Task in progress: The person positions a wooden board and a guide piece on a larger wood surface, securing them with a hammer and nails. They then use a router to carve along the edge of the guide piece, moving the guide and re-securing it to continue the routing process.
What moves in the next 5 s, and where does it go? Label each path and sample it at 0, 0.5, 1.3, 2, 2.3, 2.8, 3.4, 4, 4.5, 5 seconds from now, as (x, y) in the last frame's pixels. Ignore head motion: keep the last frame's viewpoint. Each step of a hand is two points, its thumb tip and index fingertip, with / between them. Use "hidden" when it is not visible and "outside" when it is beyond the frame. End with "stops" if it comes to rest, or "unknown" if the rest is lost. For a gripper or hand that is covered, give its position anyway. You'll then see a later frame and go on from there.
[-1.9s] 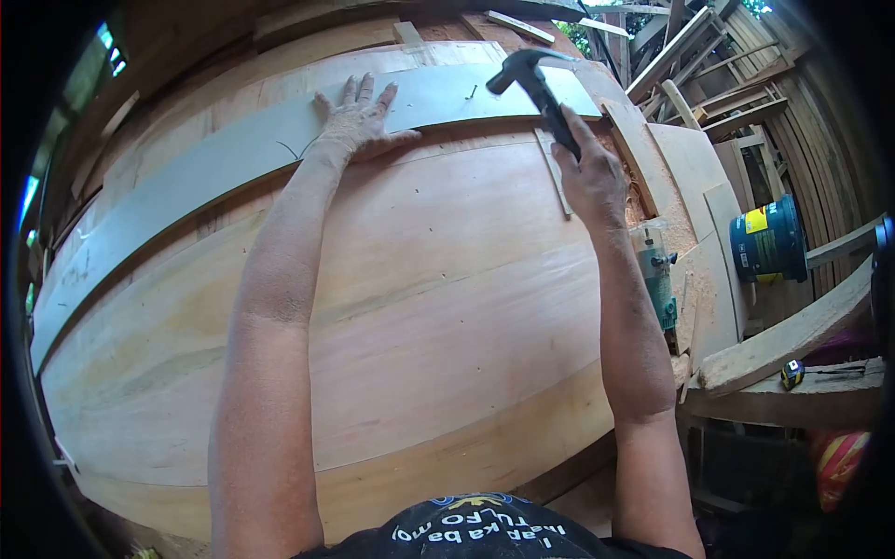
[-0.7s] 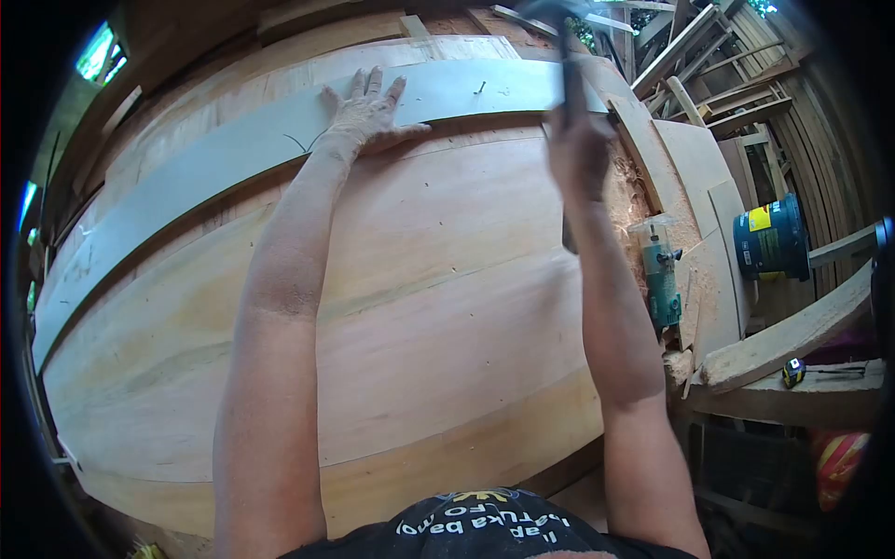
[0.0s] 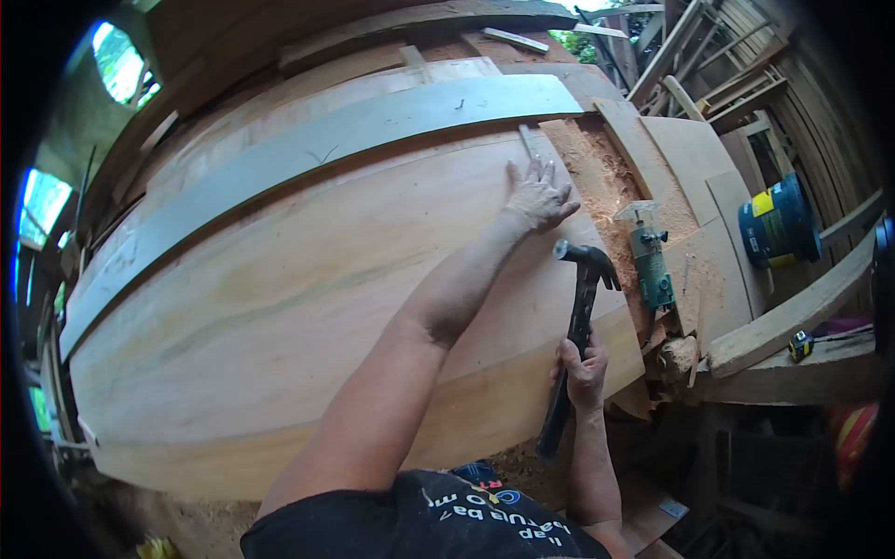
claw hammer with black handle: (578, 335) (571, 345) (341, 403) (353, 395) (263, 423) (133, 441) (125, 405) (83, 416) (87, 404) (81, 399)
thin short wooden stick: (531, 151) (409, 332) (153, 437) (141, 439) (131, 486) outside (174, 532) (120, 487) (104, 472) (69, 416)
left hand: (571, 202)/(561, 179) (397, 329)/(411, 302) (160, 451)/(158, 451) (156, 452)/(153, 450) (150, 496)/(150, 491) outside (218, 551)/(224, 553) (131, 494)/(134, 495) (113, 481)/(115, 482) (77, 427)/(78, 426)
right hand: (564, 340)/(568, 329) (563, 342)/(567, 329) (328, 409)/(339, 377) (341, 399)/(353, 373) (252, 416)/(258, 400) (128, 433)/(130, 430) (119, 394)/(122, 392) (82, 413)/(85, 409) (85, 398)/(88, 395) (81, 398)/(84, 398)

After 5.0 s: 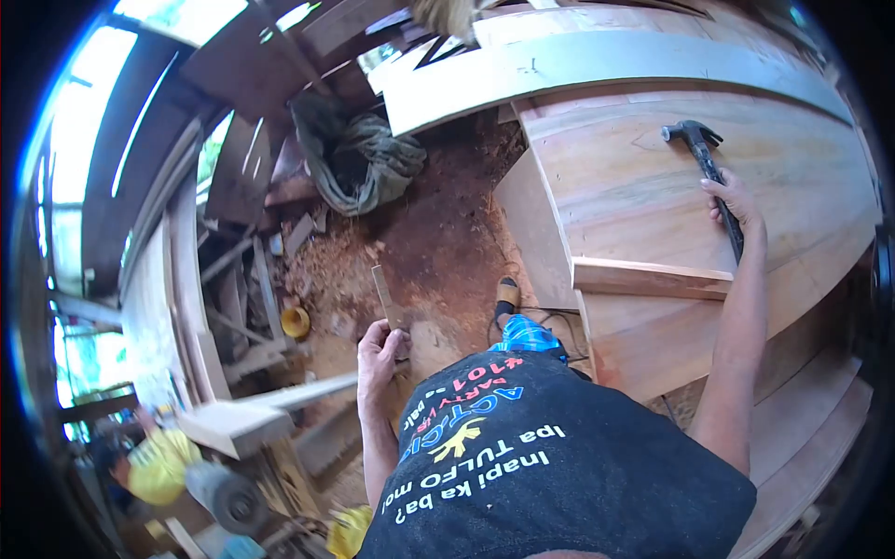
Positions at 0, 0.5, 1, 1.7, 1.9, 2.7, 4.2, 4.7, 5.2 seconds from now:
claw hammer with black handle: (716, 182) (716, 191) (716, 191) (716, 191) (716, 191) (716, 191) (473, 145) (500, 132) (508, 78)
thin short wooden stick: (383, 296) (508, 125) (588, 121) (581, 122) (582, 121) (581, 122) (590, 141) stops
left hand: (400, 332)/(402, 326) (519, 155)/(523, 154) (498, 48)/(491, 33) (498, 54)/(486, 67) (497, 55)/(487, 67) (501, 50)/(485, 61) (502, 50)/(484, 64) (499, 46)/(484, 63) (497, 44)/(481, 64)
right hand: (702, 180)/(711, 183) (590, 157)/(596, 142) (599, 153)/(604, 153) (591, 140)/(595, 142) (590, 139)/(595, 141) (592, 141)/(597, 140) (465, 123)/(481, 130) (476, 122)/(512, 126) (497, 84)/(531, 53)

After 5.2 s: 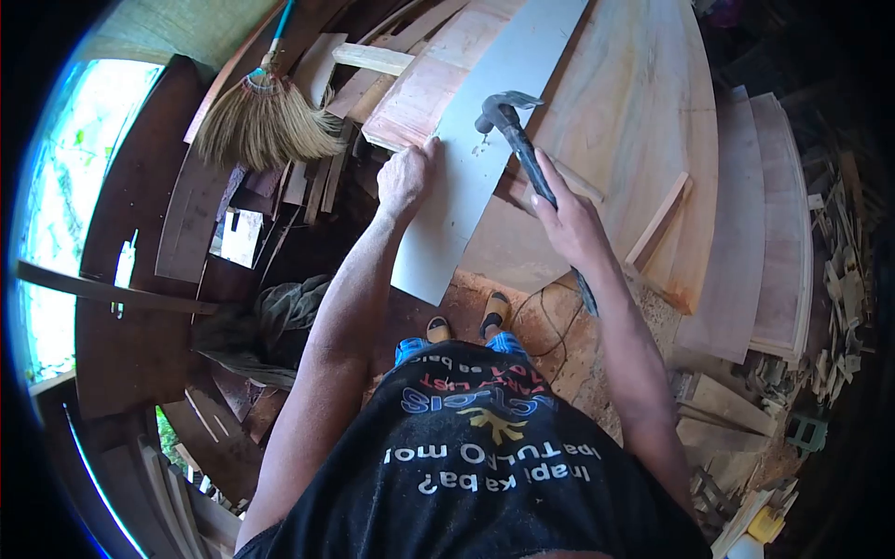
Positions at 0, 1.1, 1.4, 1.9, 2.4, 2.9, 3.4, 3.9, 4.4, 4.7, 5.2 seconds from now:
claw hammer with black handle: (540, 184) (656, 193) (718, 268) (743, 352) (710, 347) (775, 222) (762, 146) (685, 24) outside outside outside
left hand: (435, 140)/(417, 169) (437, 139)/(414, 164) (510, 146)/(485, 139) (665, 226)/(662, 203) (676, 222)/(676, 198) (679, 174)/(672, 156) (669, 121)/(652, 114) (606, 35)/(586, 21) (601, 32)/(578, 20) stops
right hand: (540, 198)/(550, 149) (638, 225)/(649, 186) (701, 288)/(707, 264) (737, 342)/(739, 341) (703, 350)/(703, 348) (772, 240)/(770, 233) (769, 157)/(763, 141) (694, 31)/(687, 17) outside outside outside

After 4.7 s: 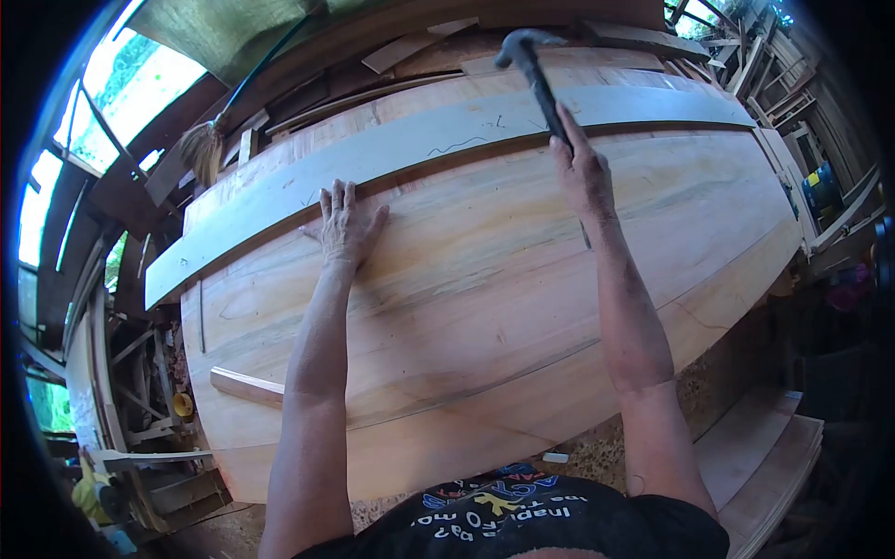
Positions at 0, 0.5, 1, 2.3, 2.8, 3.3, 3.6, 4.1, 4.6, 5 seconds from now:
claw hammer with black handle: (557, 126) (561, 114) (538, 143) (398, 137) stops
left hand: (383, 211)/(348, 184) (381, 210)/(346, 184) (382, 208)/(347, 184) (303, 291)/(281, 271) (415, 321)/(402, 303) (547, 277)/(527, 275) (639, 220)/(625, 209) (781, 282)/(779, 257) (784, 271)/(777, 243) (783, 270)/(774, 244)
right hand: (555, 141)/(563, 104) (549, 134)/(562, 98) (535, 159)/(536, 130) (569, 355)/(575, 346) (636, 381)/(627, 363) (735, 420)/(735, 413) (762, 379)/(762, 373) (804, 307)/(806, 303) (792, 214)/(800, 210) (783, 205)/(789, 200)

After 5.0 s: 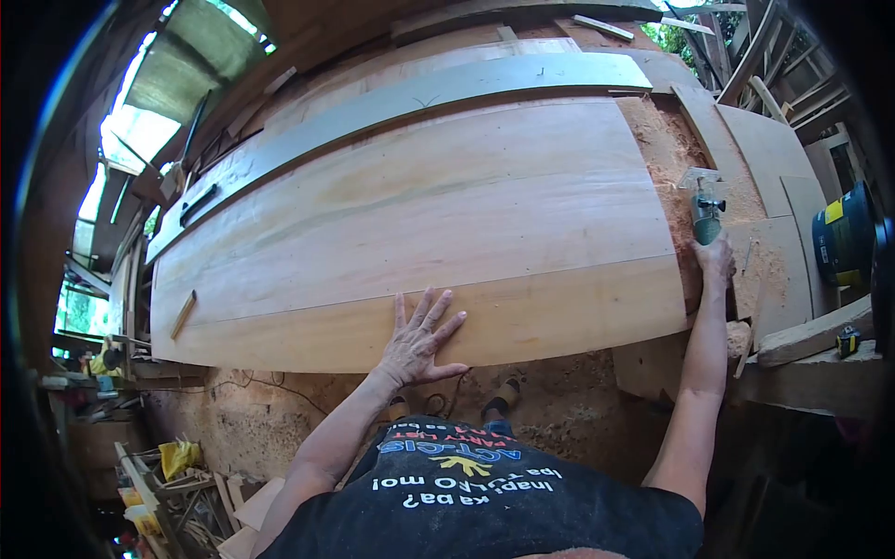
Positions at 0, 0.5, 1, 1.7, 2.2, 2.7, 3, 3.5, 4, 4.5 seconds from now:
teal trim router with clear base: (706, 214) (733, 260) (387, 379) (174, 371) (157, 326) (151, 308) (159, 295) (153, 315) (149, 308) (145, 302)
left hand: (465, 370)/(462, 314) (461, 368)/(457, 312) (371, 411)/(397, 364) (163, 400)/(156, 371) (141, 364)/(138, 339) (184, 392)/(186, 385) (213, 442)/(220, 445) (222, 441)/(229, 446) (186, 411)/(191, 413) (177, 404)/(183, 406)
right hand: (692, 241)/(721, 234) (724, 269)/(729, 269) (411, 418)/(435, 376) (188, 401)/(198, 382) (167, 326)/(168, 309) (141, 324)/(143, 301) (155, 322)/(160, 308) (152, 348)/(154, 337) (143, 347)/(144, 337) (143, 311)/(145, 301)

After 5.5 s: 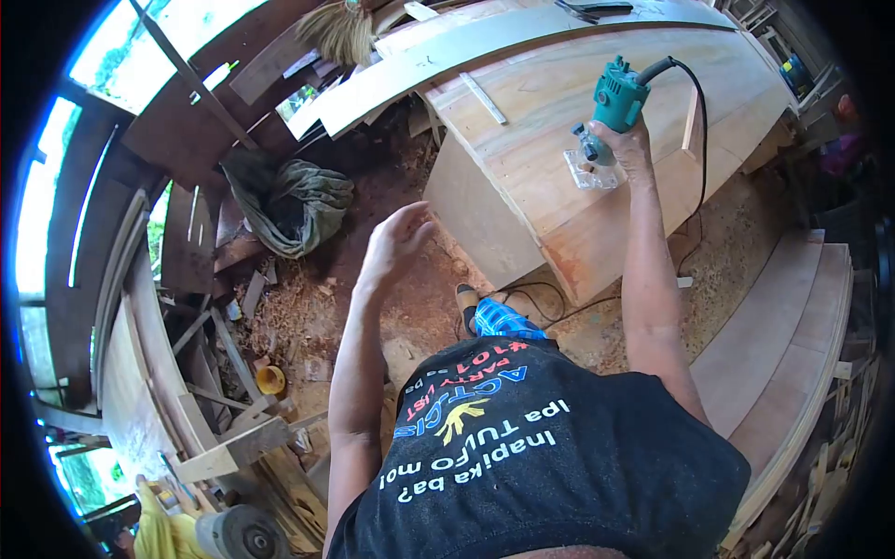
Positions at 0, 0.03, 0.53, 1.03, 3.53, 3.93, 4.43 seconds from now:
thin short wooden stick: (484, 98) (484, 98) (481, 93) (557, 165) (480, 106) (480, 106) hidden
teal trim router with clear base: (611, 119) (613, 118) (612, 111) (608, 77) (488, 40) (486, 41) (532, 44)
left hand: (432, 227)/(424, 206) (438, 222)/(429, 201) (495, 132)/(490, 107) (506, 184)/(516, 175) (461, 13)/(476, 10) (438, 77)/(448, 58) (367, 88)/(375, 66)
right hand: (591, 123)/(607, 101) (591, 122)/(607, 101) (590, 113)/(614, 103) (580, 73)/(610, 73) (454, 50)/(488, 48) (451, 50)/(492, 48) (513, 36)/(538, 46)

